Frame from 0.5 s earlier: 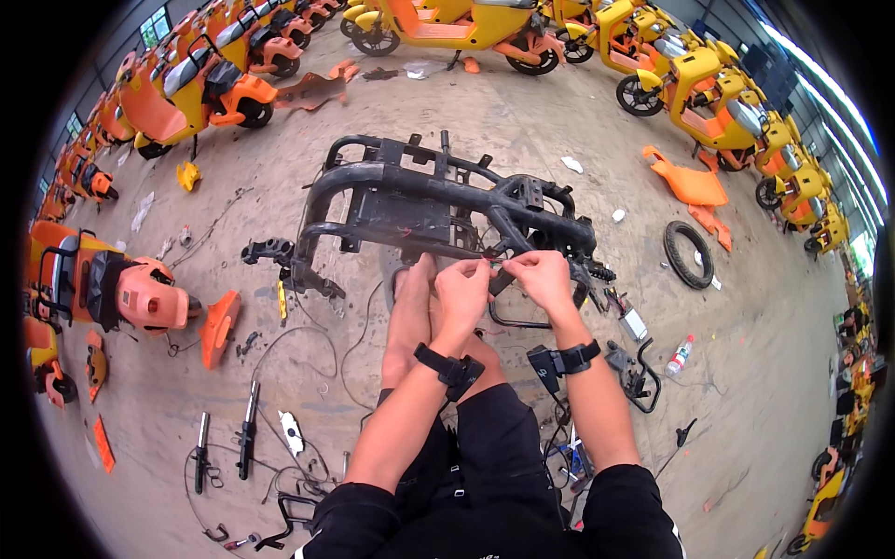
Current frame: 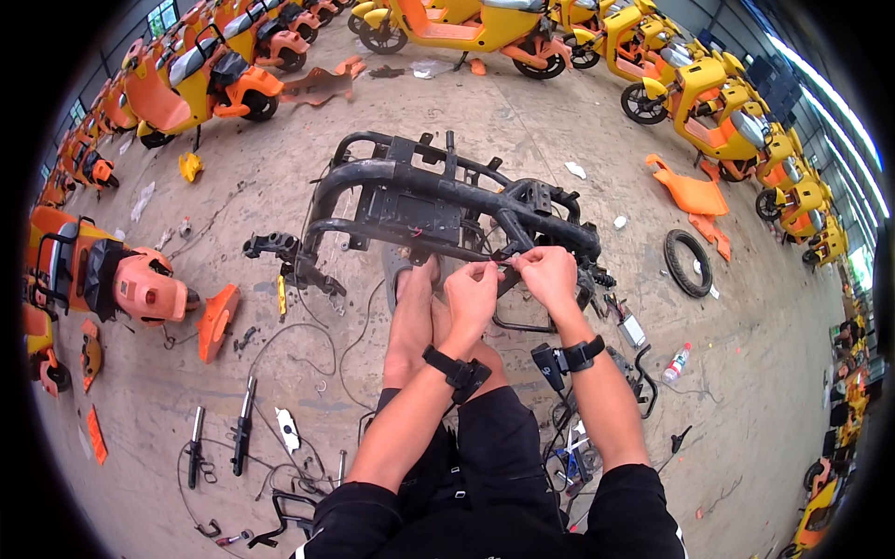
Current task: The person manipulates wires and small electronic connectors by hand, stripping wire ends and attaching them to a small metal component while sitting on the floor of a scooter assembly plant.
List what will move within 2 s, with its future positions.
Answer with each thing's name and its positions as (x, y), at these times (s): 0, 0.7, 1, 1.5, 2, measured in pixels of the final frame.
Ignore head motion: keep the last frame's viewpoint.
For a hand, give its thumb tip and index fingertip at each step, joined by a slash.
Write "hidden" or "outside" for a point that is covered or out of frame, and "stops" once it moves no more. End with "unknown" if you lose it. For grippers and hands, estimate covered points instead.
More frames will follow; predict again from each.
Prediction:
right hand: (515, 262)/(521, 262) (512, 249)/(520, 242) (499, 241)/(501, 230) (513, 264)/(512, 266) (497, 295)/(490, 299)

